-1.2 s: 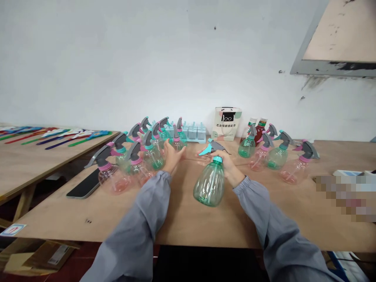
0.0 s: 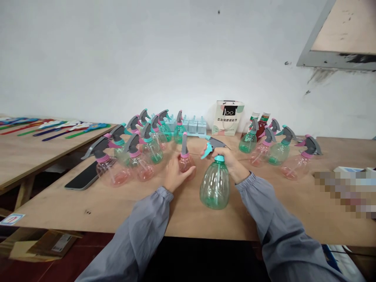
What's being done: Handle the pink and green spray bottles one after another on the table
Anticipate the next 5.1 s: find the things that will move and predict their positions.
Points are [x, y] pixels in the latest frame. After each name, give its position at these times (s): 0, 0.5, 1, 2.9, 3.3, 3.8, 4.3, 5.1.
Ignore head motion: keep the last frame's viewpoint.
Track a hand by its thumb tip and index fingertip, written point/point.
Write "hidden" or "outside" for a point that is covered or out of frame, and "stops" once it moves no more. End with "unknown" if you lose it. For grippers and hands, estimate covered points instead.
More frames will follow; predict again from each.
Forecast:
green spray bottle with teal collar: [216, 180] [213, 178] [212, 176] [277, 165] stops
pink spray bottle: [185, 161] [185, 162] [185, 162] [185, 161] [199, 167] [212, 167] [217, 169] [214, 174]
green spray bottle with pink collar: [179, 130] [179, 130] [179, 130] [179, 130] [179, 130] [179, 130] [182, 131] [183, 158]
left hand: [193, 166]/[183, 154] [192, 167]/[182, 155] [192, 166]/[182, 154] [193, 167]/[183, 154] [202, 175]/[196, 158] [185, 139]/[175, 133] [187, 132]/[181, 127] [186, 165]/[179, 155]
right hand: [211, 156]/[206, 153] [214, 152]/[210, 149] [214, 151]/[210, 148] [307, 151]/[327, 142] [205, 162]/[210, 146] [210, 147]/[208, 145] [212, 144]/[206, 141] [213, 153]/[209, 150]

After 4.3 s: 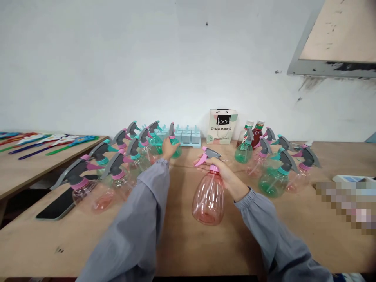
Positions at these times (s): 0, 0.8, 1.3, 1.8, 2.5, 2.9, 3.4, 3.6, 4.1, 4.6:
pink spray bottle: [209, 194] [204, 204] [208, 202] [206, 200] [209, 192] [224, 170] [227, 153] [229, 149] [230, 149] [226, 157]
green spray bottle with pink collar: [173, 146] [170, 185] [170, 186] [170, 186] [170, 187] [169, 188] [169, 189] [168, 188] [168, 188] [179, 190]
left hand: [180, 143]/[174, 138] [178, 183]/[171, 171] [178, 184]/[171, 170] [178, 184]/[170, 168] [178, 184]/[170, 168] [178, 184]/[171, 169] [179, 184]/[171, 170] [178, 184]/[172, 171] [178, 184]/[172, 171] [183, 187]/[178, 172]
right hand: [204, 161]/[199, 157] [206, 171]/[201, 168] [207, 170]/[201, 164] [208, 168]/[204, 164] [208, 163]/[204, 161] [221, 151]/[221, 148] [218, 159]/[232, 147] [221, 156]/[236, 146] [223, 156]/[238, 151] [179, 178]/[185, 155]

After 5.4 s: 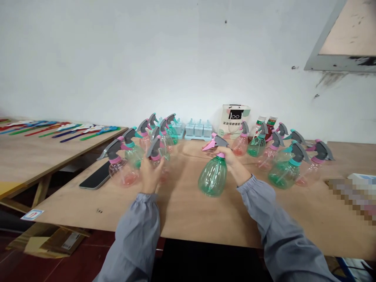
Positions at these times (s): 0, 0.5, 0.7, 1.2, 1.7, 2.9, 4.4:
green spray bottle with pink collar: [214, 173] [215, 173] [215, 174] [213, 172] [213, 173] [210, 172] [247, 156]
pink spray bottle: [157, 162] [178, 169] [178, 169] [178, 169] [178, 169] [178, 169] [178, 164]
left hand: [165, 156]/[157, 153] [182, 163]/[178, 160] [183, 163]/[177, 159] [195, 171]/[206, 183] [205, 184]/[206, 175] [211, 190]/[197, 171] [188, 167]/[173, 154]
right hand: [213, 152]/[207, 147] [217, 151]/[214, 147] [217, 151]/[213, 146] [220, 148]/[217, 143] [217, 149]/[214, 146] [213, 152]/[210, 148] [245, 140]/[256, 132]

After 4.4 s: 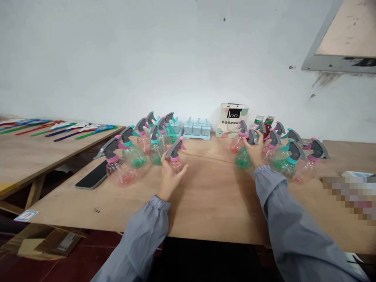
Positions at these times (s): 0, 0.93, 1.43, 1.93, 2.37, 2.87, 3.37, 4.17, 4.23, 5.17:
pink spray bottle: [176, 163] [206, 172] [207, 174] [214, 177] [211, 179] [212, 179] [212, 178] [209, 170] [209, 170] [215, 174]
green spray bottle with teal collar: [157, 150] [157, 150] [161, 149] [178, 158] stops
left hand: [187, 166]/[171, 153] [213, 187]/[203, 165] [170, 146]/[157, 141] [183, 158]/[173, 150] [184, 158]/[175, 150] [185, 159]/[175, 150] [185, 158]/[174, 149] [203, 183]/[202, 167] [207, 188]/[201, 164] [212, 195]/[204, 170]
right hand: [243, 139]/[254, 131] [199, 156]/[199, 152] [209, 153]/[206, 151] [216, 153]/[209, 150] [211, 157]/[203, 152] [215, 154]/[207, 149] [217, 153]/[213, 151] [220, 152]/[224, 156] [221, 153]/[226, 157] [229, 152]/[232, 163]

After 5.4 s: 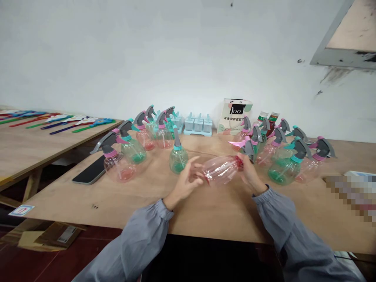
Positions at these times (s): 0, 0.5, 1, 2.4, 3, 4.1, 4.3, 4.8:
pink spray bottle: [223, 168] [264, 168] [264, 165] stops
green spray bottle with teal collar: [178, 156] [179, 157] [189, 162] [215, 184] [213, 186] [213, 159] [216, 152] [219, 143]
pink spray bottle: [164, 134] [164, 134] [164, 134] [168, 140] [165, 157] [174, 168] stops
left hand: [201, 181]/[197, 160] [183, 156]/[164, 141] [197, 168]/[185, 155] [172, 140]/[165, 135] [165, 150]/[165, 149] [176, 159]/[176, 157] [177, 161]/[177, 159] [178, 161]/[177, 159]
right hand: [238, 151]/[239, 159] [270, 159]/[277, 165] unknown

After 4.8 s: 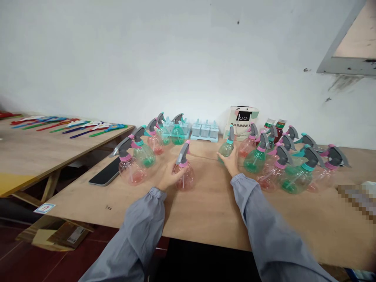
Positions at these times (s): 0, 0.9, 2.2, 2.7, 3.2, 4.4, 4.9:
green spray bottle with teal collar: [227, 150] [234, 141] stops
pink spray bottle: [184, 172] [201, 173] [217, 179] [213, 181] [214, 181] [220, 167] [239, 158]
green spray bottle with teal collar: [178, 132] [178, 132] [187, 164] [185, 166] [182, 169] stops
left hand: [187, 166]/[186, 164] [204, 176]/[201, 163] [192, 163]/[187, 145] unknown
right hand: [218, 151]/[232, 143] [193, 166]/[202, 143] [216, 152]/[208, 146] [214, 155]/[210, 153] [217, 154]/[216, 152] [218, 146]/[218, 144] [237, 139]/[238, 141]

